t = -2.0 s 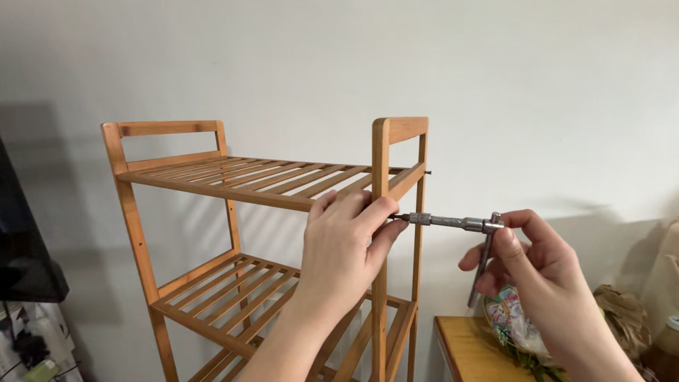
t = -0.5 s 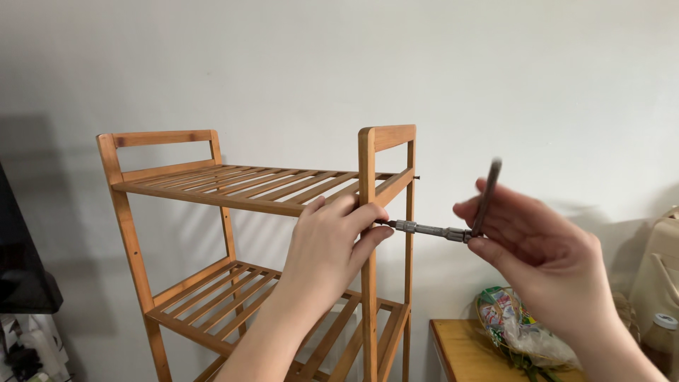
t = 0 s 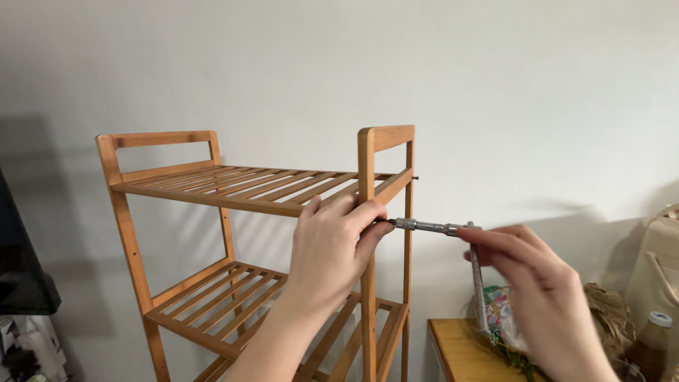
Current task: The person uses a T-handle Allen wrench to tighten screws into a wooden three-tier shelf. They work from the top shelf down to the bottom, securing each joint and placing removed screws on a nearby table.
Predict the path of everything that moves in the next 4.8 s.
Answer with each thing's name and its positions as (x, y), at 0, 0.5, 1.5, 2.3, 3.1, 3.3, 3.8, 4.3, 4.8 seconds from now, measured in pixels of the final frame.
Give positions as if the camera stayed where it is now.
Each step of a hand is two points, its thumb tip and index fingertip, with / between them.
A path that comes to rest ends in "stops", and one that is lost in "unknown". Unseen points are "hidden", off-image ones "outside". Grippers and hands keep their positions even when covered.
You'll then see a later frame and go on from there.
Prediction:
metal T-handle Allen wrench: (450, 229) (458, 235) (451, 233) (450, 229) (464, 237) (460, 239) (457, 233) (462, 230) (467, 228)
right hand: (496, 253)/(466, 238) (476, 255)/(473, 234) (468, 230)/(480, 192) (480, 250)/(465, 232) (512, 219)/(471, 202) (477, 237)/(471, 205) (480, 267)/(470, 255) (475, 252)/(487, 213) (482, 241)/(467, 223)

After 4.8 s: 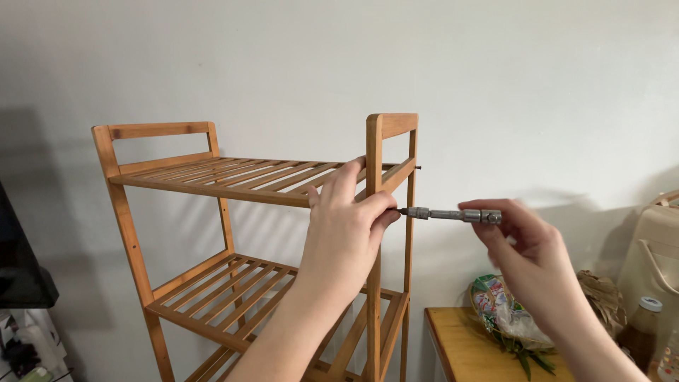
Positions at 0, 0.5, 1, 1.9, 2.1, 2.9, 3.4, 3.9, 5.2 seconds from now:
metal T-handle Allen wrench: (465, 215) (456, 225) (458, 221) (528, 285) (544, 324) outside outside outside (470, 175)
small dark screw: (393, 210) (385, 210) (391, 209) hidden hidden hidden hidden outside hidden
left hand: (396, 214)/(389, 205) (395, 218)/(385, 208) (392, 210)/(382, 204) (488, 294)/(486, 290) (492, 316)/(500, 318) outside outside outside (417, 180)/(420, 149)
right hand: (480, 228)/(465, 211) (470, 227)/(485, 192) (483, 241)/(474, 248) (546, 298)/(540, 293) (574, 344)/(555, 330) outside outside outside (481, 182)/(481, 167)

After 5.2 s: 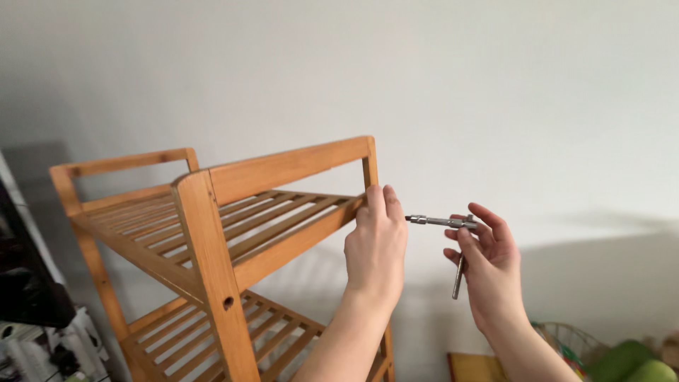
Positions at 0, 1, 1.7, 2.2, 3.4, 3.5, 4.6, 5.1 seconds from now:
metal T-handle Allen wrench: (451, 222) (439, 213) (440, 214) (430, 219) (432, 208) (429, 213) (428, 207) (432, 218)
left hand: (377, 228)/(381, 190) (371, 218)/(375, 217) (371, 219)/(375, 217) (368, 216)/(372, 214) (370, 212)/(375, 213) stops
right hand: (463, 233)/(469, 210) (448, 223)/(450, 200) (451, 226)/(452, 203) (436, 227)/(435, 207) (425, 225)/(429, 188) (443, 208)/(430, 200) (445, 219)/(444, 211) (449, 229)/(447, 218)

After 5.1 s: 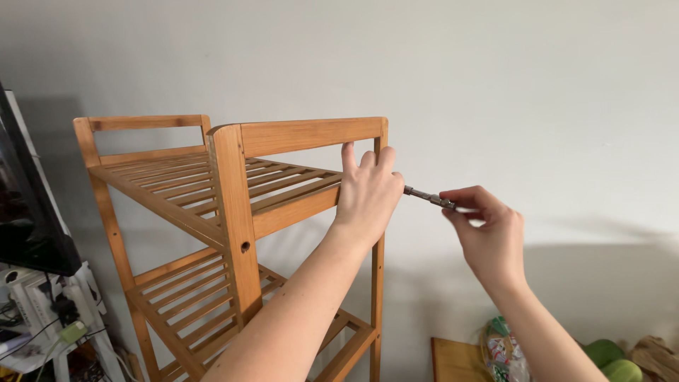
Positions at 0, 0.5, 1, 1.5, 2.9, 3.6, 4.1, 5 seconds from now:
metal T-handle Allen wrench: (435, 199) (432, 203) (427, 200) (438, 195) (435, 194) (453, 198) (508, 281) outside
left hand: (377, 189)/(381, 194) (379, 188)/(383, 188) (378, 188)/(380, 190) (373, 184)/(379, 188) (376, 181)/(383, 186) (403, 190)/(406, 187) (463, 283)/(454, 277) outside
right hand: (450, 213)/(449, 201) (461, 198)/(436, 178) (444, 210)/(444, 191) (449, 211)/(439, 201) (442, 197)/(435, 182) (466, 204)/(474, 196) (523, 283)/(530, 278) outside

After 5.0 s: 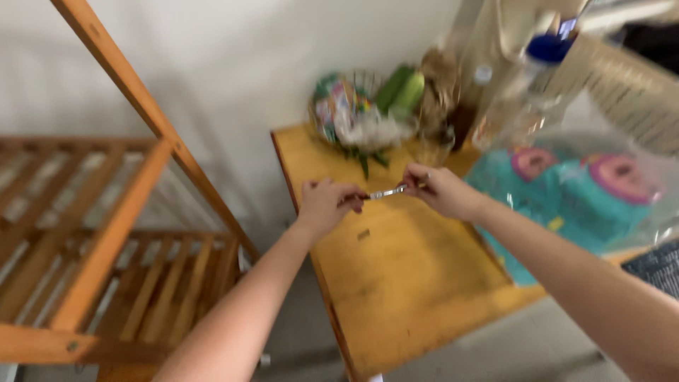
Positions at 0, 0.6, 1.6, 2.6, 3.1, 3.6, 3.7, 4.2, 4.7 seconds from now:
metal T-handle Allen wrench: (395, 191) (401, 223) (339, 177) (233, 137) (238, 147) (236, 150) (236, 150) (239, 151) (242, 152)
left hand: (359, 201)/(361, 198) (367, 235)/(365, 231) (303, 174)/(302, 173) (184, 158)/(187, 155) (154, 157)/(158, 149) (166, 152)/(167, 150) (168, 154)/(168, 150) (166, 149)/(172, 148) (165, 155)/(171, 148)
right hand: (407, 191)/(413, 186) (411, 220)/(416, 216) (351, 180)/(359, 180) (238, 142)/(234, 114) (241, 150)/(239, 139) (242, 155)/(239, 144) (242, 155)/(240, 144) (247, 157)/(244, 145) (249, 157)/(246, 145)

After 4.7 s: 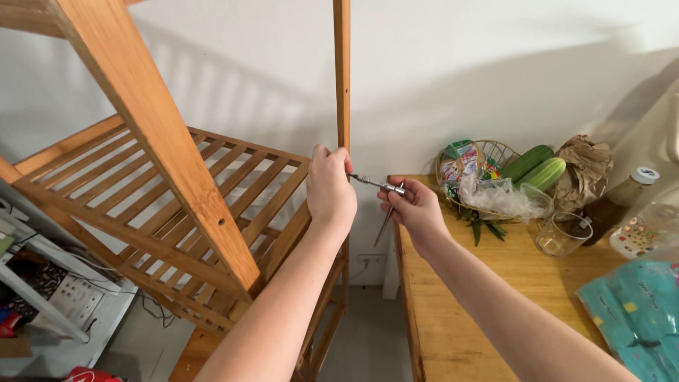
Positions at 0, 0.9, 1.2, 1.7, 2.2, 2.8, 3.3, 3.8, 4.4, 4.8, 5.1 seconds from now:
right hand: (392, 193)/(390, 182) (391, 193)/(391, 181) (391, 193)/(386, 176) (388, 193)/(390, 177) (386, 195)/(395, 195) (391, 178)/(391, 190) (397, 183)/(386, 199) (394, 169)/(386, 199) (397, 172)/(378, 190) (394, 170)/(385, 170) (377, 224)/(378, 163)

